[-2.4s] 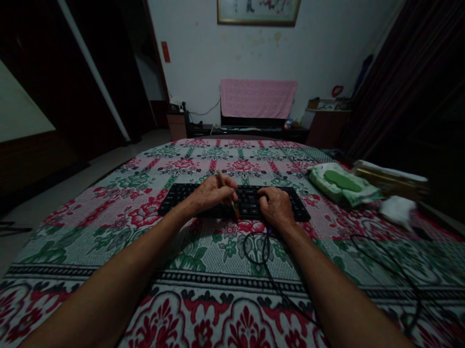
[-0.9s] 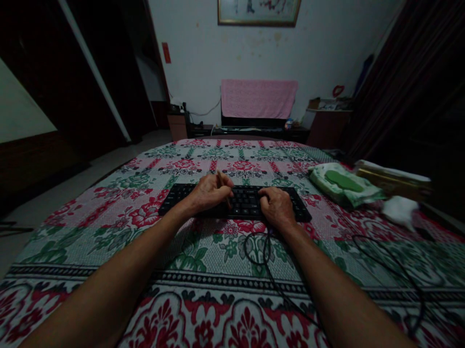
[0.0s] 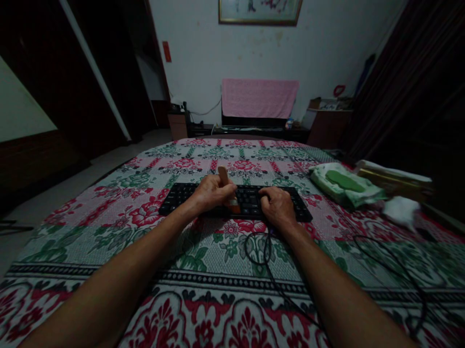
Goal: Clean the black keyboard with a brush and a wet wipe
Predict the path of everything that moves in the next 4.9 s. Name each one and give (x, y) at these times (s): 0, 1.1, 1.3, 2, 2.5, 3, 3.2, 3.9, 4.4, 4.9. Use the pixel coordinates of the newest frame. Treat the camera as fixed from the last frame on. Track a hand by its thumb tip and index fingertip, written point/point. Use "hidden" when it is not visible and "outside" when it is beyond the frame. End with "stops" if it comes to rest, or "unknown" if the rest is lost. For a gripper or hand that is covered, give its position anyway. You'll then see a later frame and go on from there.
small wooden-handled brush: (229, 189) (219, 185) (216, 181) (213, 184) (209, 179) (207, 177) (210, 178) (212, 177) (213, 180) (222, 177)
left hand: (236, 187)/(234, 194) (222, 187)/(226, 186) (221, 182)/(224, 181) (216, 182)/(218, 181) (215, 179)/(216, 179) (216, 174)/(216, 178) (218, 174)/(217, 179) (218, 177)/(218, 177) (220, 180)/(221, 180) (228, 178)/(230, 179)
right hand: (265, 197)/(259, 194) (265, 197)/(259, 194) (265, 197)/(259, 194) (266, 196)/(259, 194) (265, 197)/(259, 194) (266, 197)/(259, 194) (265, 197)/(259, 194) (265, 196)/(259, 194) (251, 188)/(247, 185) (247, 192)/(242, 190)

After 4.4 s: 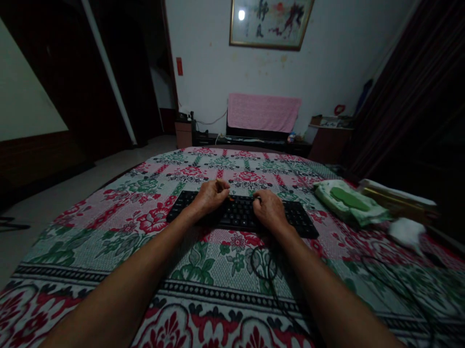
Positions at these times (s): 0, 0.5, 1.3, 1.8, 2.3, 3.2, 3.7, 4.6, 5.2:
small wooden-handled brush: (223, 190) (232, 188) (223, 184) (221, 183) (225, 185) (225, 187) (220, 184) (219, 184) (213, 181)
left hand: (229, 191)/(230, 191) (237, 190)/(240, 191) (230, 184)/(230, 188) (228, 183)/(229, 185) (230, 185)/(230, 185) (230, 186)/(231, 187) (225, 182)/(226, 182) (222, 182)/(223, 184) (217, 180)/(218, 183)

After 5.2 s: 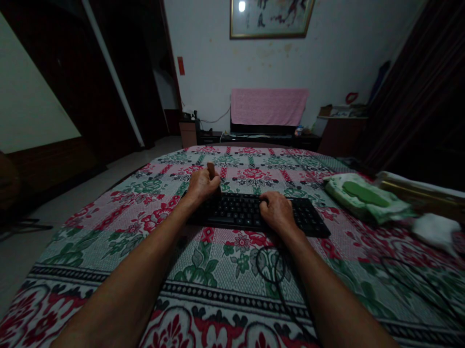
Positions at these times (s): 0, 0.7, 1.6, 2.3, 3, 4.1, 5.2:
small wooden-handled brush: (214, 180) (216, 179) (220, 181) (215, 182) (213, 184) (222, 189) (226, 193)
left hand: (218, 178)/(219, 182) (218, 178)/(220, 182) (222, 180)/(224, 183) (218, 181)/(219, 185) (218, 184)/(219, 189) (225, 188)/(226, 194) (230, 198)/(231, 200)
right hand: (264, 202)/(260, 199) (262, 204)/(257, 200) (261, 204)/(257, 200) (261, 204)/(257, 200) (261, 203)/(257, 200) (261, 204)/(257, 200) (236, 191)/(234, 180)

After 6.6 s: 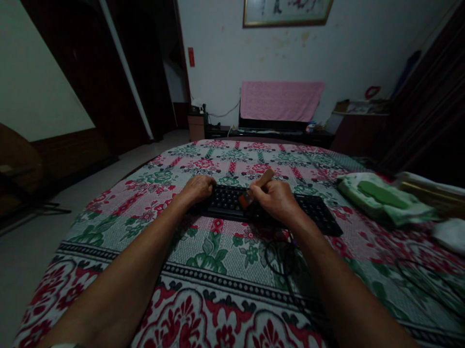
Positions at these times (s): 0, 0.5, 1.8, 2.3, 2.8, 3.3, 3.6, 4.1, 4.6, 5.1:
small wooden-handled brush: (256, 189) (256, 192) (243, 190) (246, 190) (244, 190) (243, 186) (243, 189) (243, 180) (246, 181) (244, 183)
right hand: (252, 188)/(255, 199) (254, 188)/(258, 202) (240, 188)/(241, 197) (241, 191)/(237, 196) (238, 189)/(240, 196) (239, 184)/(237, 191) (239, 185)/(235, 194) (240, 178)/(236, 181) (244, 180)/(242, 182) (241, 182)/(240, 188)

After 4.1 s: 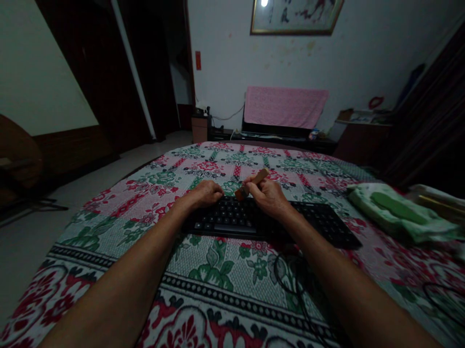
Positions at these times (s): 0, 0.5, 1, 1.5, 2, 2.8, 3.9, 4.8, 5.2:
small wooden-handled brush: (251, 185) (254, 186) (253, 189) (251, 193) (253, 191) (250, 191) (246, 188) (241, 192) (241, 191)
left hand: (220, 194)/(224, 196) (220, 194)/(224, 197) (220, 194)/(225, 196) (220, 194)/(224, 196) (219, 194)/(224, 196) (217, 191)/(221, 192) (202, 192)/(205, 194) (209, 193)/(211, 195) (209, 193)/(211, 195)
right hand: (248, 183)/(244, 186) (253, 185)/(249, 187) (250, 187)/(248, 193) (246, 189)/(248, 201) (248, 191)/(244, 197) (246, 191)/(244, 194) (245, 187)/(240, 186) (242, 190)/(239, 192) (240, 189)/(237, 188)

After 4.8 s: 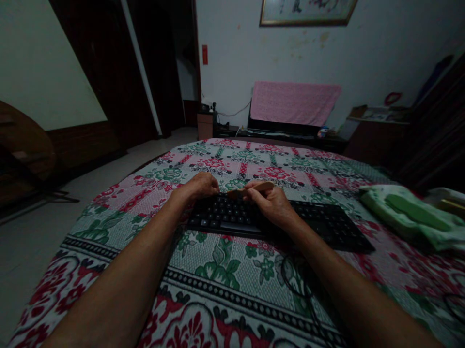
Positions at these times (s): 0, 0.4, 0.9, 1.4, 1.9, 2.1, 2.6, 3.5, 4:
small wooden-handled brush: (249, 191) (249, 191) (259, 185) (255, 191) (258, 196) (255, 198) (255, 199) (260, 195) (255, 191)
left hand: (215, 192)/(218, 194) (215, 191)/(217, 194) (216, 191)/(217, 193) (216, 191)/(217, 193) (216, 190)/(217, 193) (216, 191)/(217, 193) (216, 191)/(218, 193) (245, 206)/(247, 205) (249, 202)/(249, 205)
right hand: (250, 189)/(246, 191) (248, 189)/(245, 188) (257, 182)/(254, 182) (254, 185)/(251, 195) (257, 191)/(250, 199) (255, 196)/(249, 198) (251, 196)/(246, 199) (254, 195)/(253, 195) (257, 191)/(254, 191)

